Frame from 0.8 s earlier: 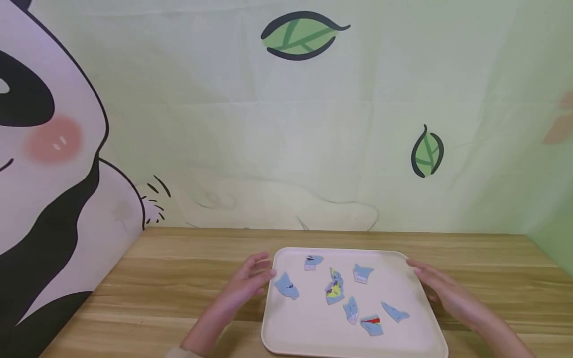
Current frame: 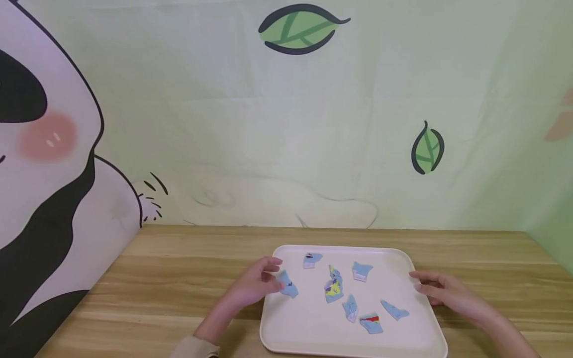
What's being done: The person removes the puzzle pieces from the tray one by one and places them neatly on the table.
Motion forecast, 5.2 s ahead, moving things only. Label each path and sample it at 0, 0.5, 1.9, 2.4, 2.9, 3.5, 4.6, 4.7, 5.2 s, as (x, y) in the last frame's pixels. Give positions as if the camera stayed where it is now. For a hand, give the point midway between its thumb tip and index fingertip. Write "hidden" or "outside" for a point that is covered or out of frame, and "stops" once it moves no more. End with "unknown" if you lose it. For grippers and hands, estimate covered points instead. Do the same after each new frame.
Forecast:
blue puzzle piece with a dark spot: (287, 285) (287, 285) (287, 287) (281, 282) (268, 270) (254, 253) (252, 258) stops
left hand: (281, 266) (284, 271) (281, 276) (277, 273) (264, 262) (252, 248) (244, 253) (245, 253) (281, 258)

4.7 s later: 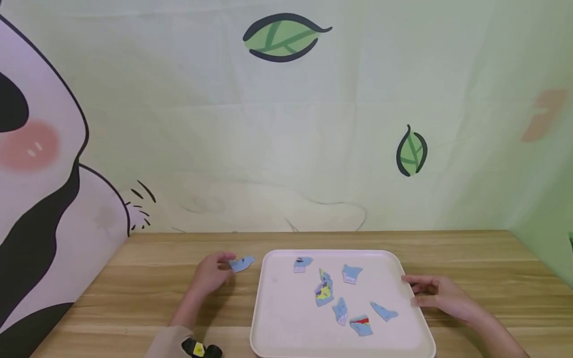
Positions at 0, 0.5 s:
left hand: (236, 259) (272, 263)

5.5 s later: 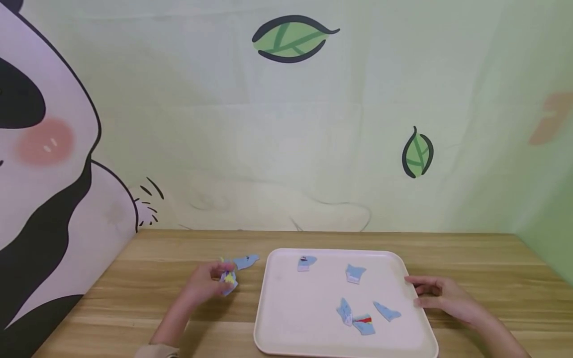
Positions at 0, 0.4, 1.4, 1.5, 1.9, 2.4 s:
left hand: (234, 271) (233, 276) (231, 276) (230, 277) (232, 273) (274, 266)

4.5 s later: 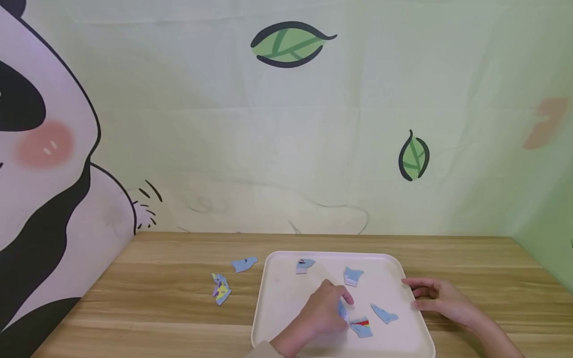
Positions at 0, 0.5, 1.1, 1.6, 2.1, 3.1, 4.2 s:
small blue and white puzzle piece: (343, 311) (326, 302) (293, 294) (261, 296) (237, 303) (230, 310) hidden
left hand: (340, 306) (326, 297) (296, 292) (269, 291) (246, 297) (239, 302) (271, 289)

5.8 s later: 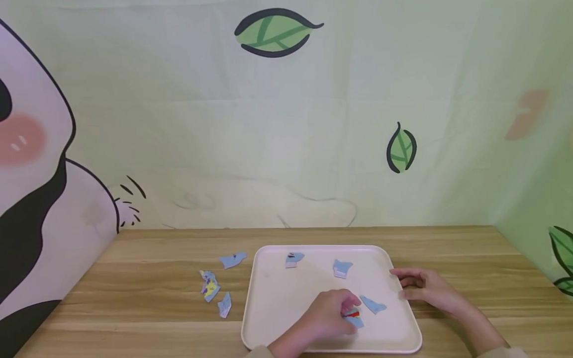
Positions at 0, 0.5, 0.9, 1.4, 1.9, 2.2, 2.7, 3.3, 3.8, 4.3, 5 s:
blue puzzle piece with a red stripe: (354, 317) (356, 319) (358, 321) (349, 316) (313, 307) (290, 302) (245, 304) (212, 315) (207, 325) (206, 325) (210, 332)
left hand: (348, 308) (347, 310) (349, 315) (341, 311) (315, 302) (293, 296) (252, 296) (220, 305) (213, 314) (212, 312) (222, 304)

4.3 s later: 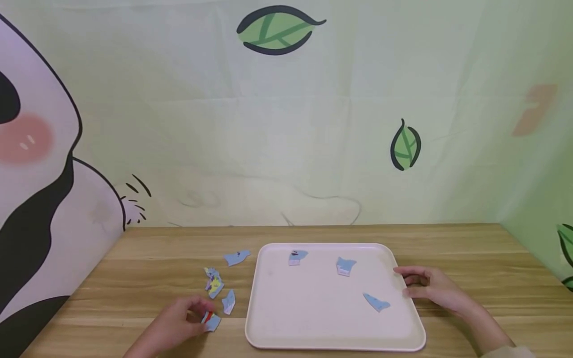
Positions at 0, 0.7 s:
left hand: (216, 309) (226, 301)

